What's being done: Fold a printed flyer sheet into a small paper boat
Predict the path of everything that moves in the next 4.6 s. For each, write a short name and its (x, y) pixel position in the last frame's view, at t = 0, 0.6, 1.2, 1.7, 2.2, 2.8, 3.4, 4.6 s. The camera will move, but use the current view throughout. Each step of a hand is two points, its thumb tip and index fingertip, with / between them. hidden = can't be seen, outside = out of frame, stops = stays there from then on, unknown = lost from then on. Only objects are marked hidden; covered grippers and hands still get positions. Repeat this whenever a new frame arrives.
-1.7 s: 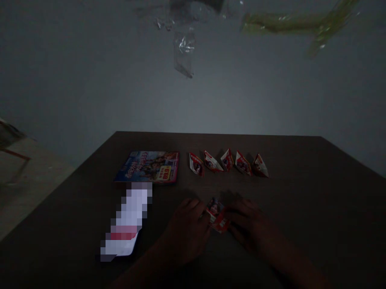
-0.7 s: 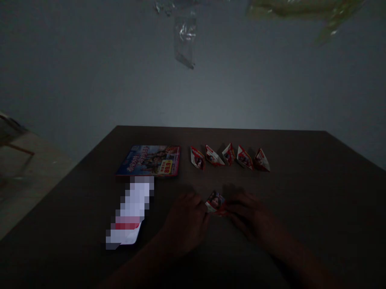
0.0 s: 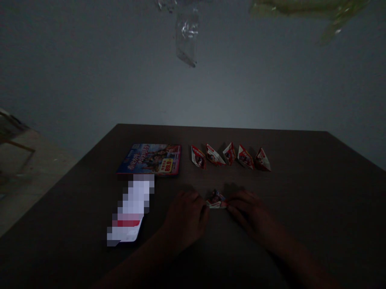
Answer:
left hand: (206, 207)/(206, 211) (208, 201)/(206, 205) (210, 198)/(203, 200) (209, 198)/(204, 200) (214, 203)/(218, 196) (214, 202)/(217, 194) (201, 203)/(210, 197) (212, 200)/(213, 198)
right hand: (231, 209)/(224, 209) (229, 203)/(229, 208) (227, 200)/(230, 204) (225, 199)/(230, 204) (223, 201)/(231, 206) (224, 201)/(232, 207) (226, 201)/(231, 207) (227, 199)/(227, 197)

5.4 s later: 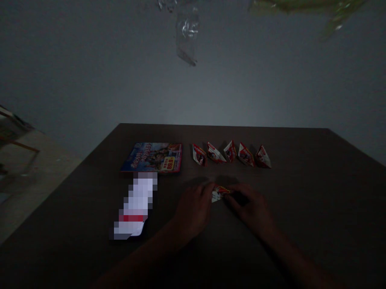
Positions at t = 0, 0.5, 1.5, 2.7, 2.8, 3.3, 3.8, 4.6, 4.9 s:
folded printed flyer sheet: (219, 193) (213, 197) (221, 197) (220, 214) (220, 214) (220, 218) (220, 213) (226, 200) (224, 200)
left hand: (209, 198)/(215, 185) (205, 195)/(215, 185) (216, 193)/(215, 203) (219, 196)/(212, 220) (219, 195)/(212, 219) (224, 203)/(216, 219) (219, 195)/(213, 216) (228, 221)/(224, 192) (221, 203)/(221, 205)
right hand: (228, 197)/(226, 190) (224, 201)/(217, 196) (230, 197)/(226, 197) (226, 211)/(221, 210) (225, 210)/(222, 211) (225, 211)/(222, 213) (225, 209)/(221, 208) (231, 196)/(230, 201) (231, 197)/(226, 198)

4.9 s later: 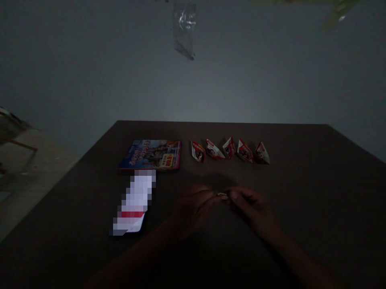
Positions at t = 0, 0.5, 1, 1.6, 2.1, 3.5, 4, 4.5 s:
folded printed flyer sheet: (223, 197) (220, 211) (221, 214) (222, 198) (225, 213) (224, 212) (226, 210) (224, 206)
left hand: (219, 199)/(219, 202) (219, 201)/(217, 212) (219, 202)/(216, 214) (220, 194)/(222, 206) (223, 207)/(220, 214) (222, 202)/(218, 210) (220, 200)/(218, 207) (215, 194)/(214, 201)
right hand: (229, 193)/(224, 194) (224, 202)/(224, 210) (222, 201)/(225, 211) (228, 194)/(225, 194) (223, 204)/(220, 206) (226, 199)/(223, 206) (228, 195)/(225, 202) (232, 192)/(229, 194)

